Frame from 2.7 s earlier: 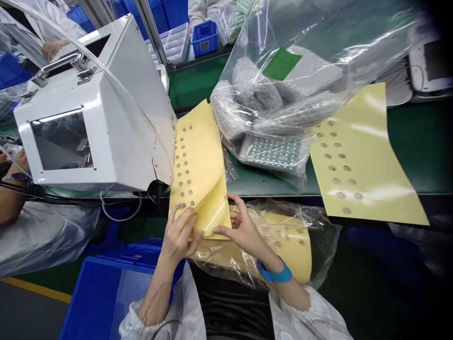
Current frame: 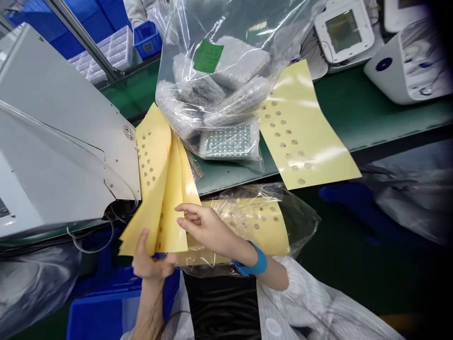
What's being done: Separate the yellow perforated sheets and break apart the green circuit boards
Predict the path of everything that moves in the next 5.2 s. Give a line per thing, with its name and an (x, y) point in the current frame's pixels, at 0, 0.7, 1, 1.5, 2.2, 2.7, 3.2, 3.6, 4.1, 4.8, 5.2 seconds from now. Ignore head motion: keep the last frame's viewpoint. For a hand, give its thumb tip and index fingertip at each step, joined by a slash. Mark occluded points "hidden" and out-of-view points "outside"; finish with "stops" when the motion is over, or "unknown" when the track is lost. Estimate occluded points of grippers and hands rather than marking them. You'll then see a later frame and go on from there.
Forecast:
stack of yellow perforated sheets: (161, 184) (160, 183) (159, 186) (160, 192) (146, 180) (156, 174) (156, 176) (156, 174) (160, 176) (158, 172) (164, 172)
left hand: (168, 248)/(143, 231) (174, 237)/(179, 233) (170, 242)/(176, 237) (167, 250)/(173, 231) (147, 224)/(126, 221) (163, 223)/(163, 216) (181, 226)/(172, 210) (171, 222)/(174, 209) (141, 220)/(124, 213) (140, 221)/(141, 209) unknown
right hand: (178, 220)/(172, 211) (175, 163)/(180, 161) (168, 161)/(174, 155) (158, 144)/(153, 126) (150, 142)/(155, 130) (189, 208)/(192, 193) (180, 209)/(190, 196) (187, 205)/(189, 195) (191, 211)/(195, 196) (186, 206)/(192, 194) (197, 205)/(199, 197)

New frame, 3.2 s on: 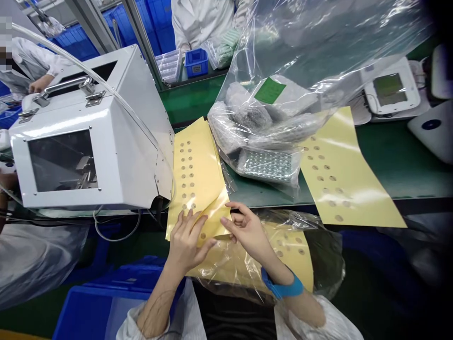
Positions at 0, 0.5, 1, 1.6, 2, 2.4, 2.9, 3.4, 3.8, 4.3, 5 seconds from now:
stack of yellow perforated sheets: (197, 181) (199, 179) (200, 182) (200, 178) (201, 179) (201, 175) stops
left hand: (214, 235)/(207, 217) (205, 228)/(210, 216) (178, 220)/(167, 208) (176, 221)/(181, 209) unknown
right hand: (221, 218)/(225, 207) (229, 216)/(226, 206) (225, 222)/(226, 208) (223, 216)/(225, 206) (231, 218)/(231, 211) (233, 211)/(227, 217) (232, 212)/(226, 209) (228, 215)/(226, 202) (232, 208)/(225, 199) (219, 221)/(224, 196) (218, 217)/(219, 200)

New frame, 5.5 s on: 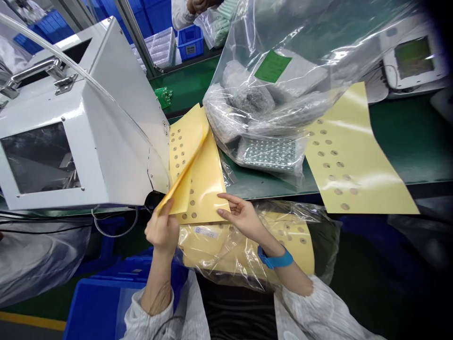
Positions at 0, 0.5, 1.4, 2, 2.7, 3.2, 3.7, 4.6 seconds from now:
left hand: (164, 207)/(172, 200) (180, 212)/(183, 206) (196, 218)/(194, 203) (190, 212)/(194, 199) (174, 210)/(173, 215) (190, 212)/(198, 203) (174, 214)/(175, 208) (188, 214)/(186, 205)
right hand: (218, 210)/(216, 196) (217, 221)/(216, 202) (213, 217)/(221, 199) (214, 213)/(217, 198) (219, 211)/(220, 192) (213, 209)/(216, 190) (216, 215)/(216, 192) (209, 217)/(214, 193)

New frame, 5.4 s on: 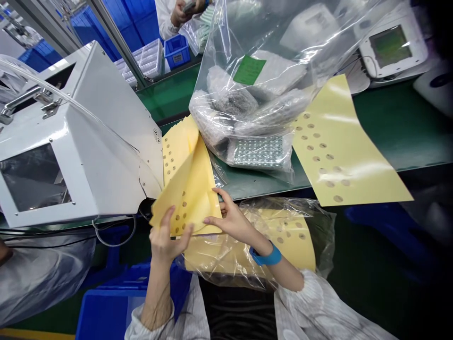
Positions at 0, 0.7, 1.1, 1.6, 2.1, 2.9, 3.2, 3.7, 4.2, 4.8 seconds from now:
left hand: (186, 220)/(173, 207) (159, 216)/(143, 216) (198, 217)/(190, 205) (163, 215)/(152, 223) (166, 216)/(162, 208) (195, 224)/(180, 202) (207, 229)/(191, 203) (159, 216)/(157, 202) (177, 216)/(186, 204) (197, 218)/(199, 204)
right hand: (204, 220)/(209, 192) (210, 218)/(206, 201) (206, 212)/(209, 192) (208, 219)/(209, 198) (206, 217)/(208, 193) (206, 219)/(211, 190) (207, 218)/(208, 224) (212, 218)/(207, 202) (206, 216)/(209, 191) (208, 211)/(211, 219)

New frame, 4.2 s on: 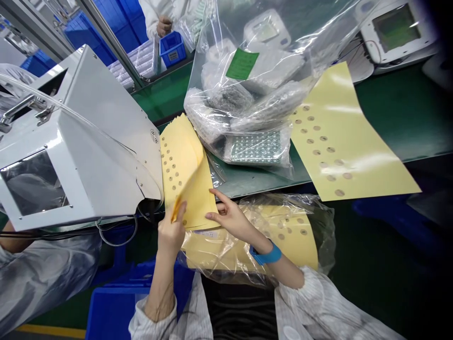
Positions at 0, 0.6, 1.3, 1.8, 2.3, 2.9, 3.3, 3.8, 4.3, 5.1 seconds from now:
stack of yellow perforated sheets: (187, 172) (187, 173) (187, 173) (180, 180) (191, 180) (203, 219) (204, 245) (208, 237) (211, 227) (237, 269)
left hand: (175, 215)/(183, 203) (195, 216)/(196, 203) (202, 220)/(197, 204) (158, 215)/(152, 209) (197, 231)/(201, 221) (187, 233)/(192, 225) (194, 266)/(199, 241) (200, 248)/(206, 235) (184, 277)/(206, 248) (191, 275)/(195, 259)
right hand: (204, 214)/(208, 189) (206, 210)/(210, 217) (204, 212)/(204, 208) (208, 211)/(208, 200) (210, 193)/(206, 187) (227, 237)/(227, 217) (213, 217)/(208, 211) (198, 204)/(201, 188) (213, 224)/(223, 205) (280, 245)/(276, 230)

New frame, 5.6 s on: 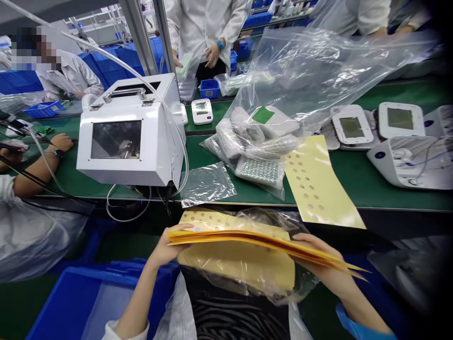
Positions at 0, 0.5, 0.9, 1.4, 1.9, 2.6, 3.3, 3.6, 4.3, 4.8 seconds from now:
stack of yellow perforated sheets: (255, 242) (252, 239) (254, 237) (255, 238) (256, 238) (248, 232) (218, 179) (212, 174) (204, 176) (205, 177)
left hand: (192, 244)/(191, 230) (203, 246)/(199, 233) (197, 243)/(177, 226) (199, 248)/(193, 248) (197, 239)/(175, 223) (202, 236)/(195, 229) (208, 200)/(200, 199) (202, 190)/(196, 190) (198, 195)/(190, 196) (205, 216)/(201, 227)
right hand: (289, 253)/(292, 239) (285, 244)/(289, 234) (288, 246)/(289, 238) (285, 237)/(291, 231) (284, 241)/(285, 233) (282, 242)/(287, 237) (215, 134)/(216, 126) unknown

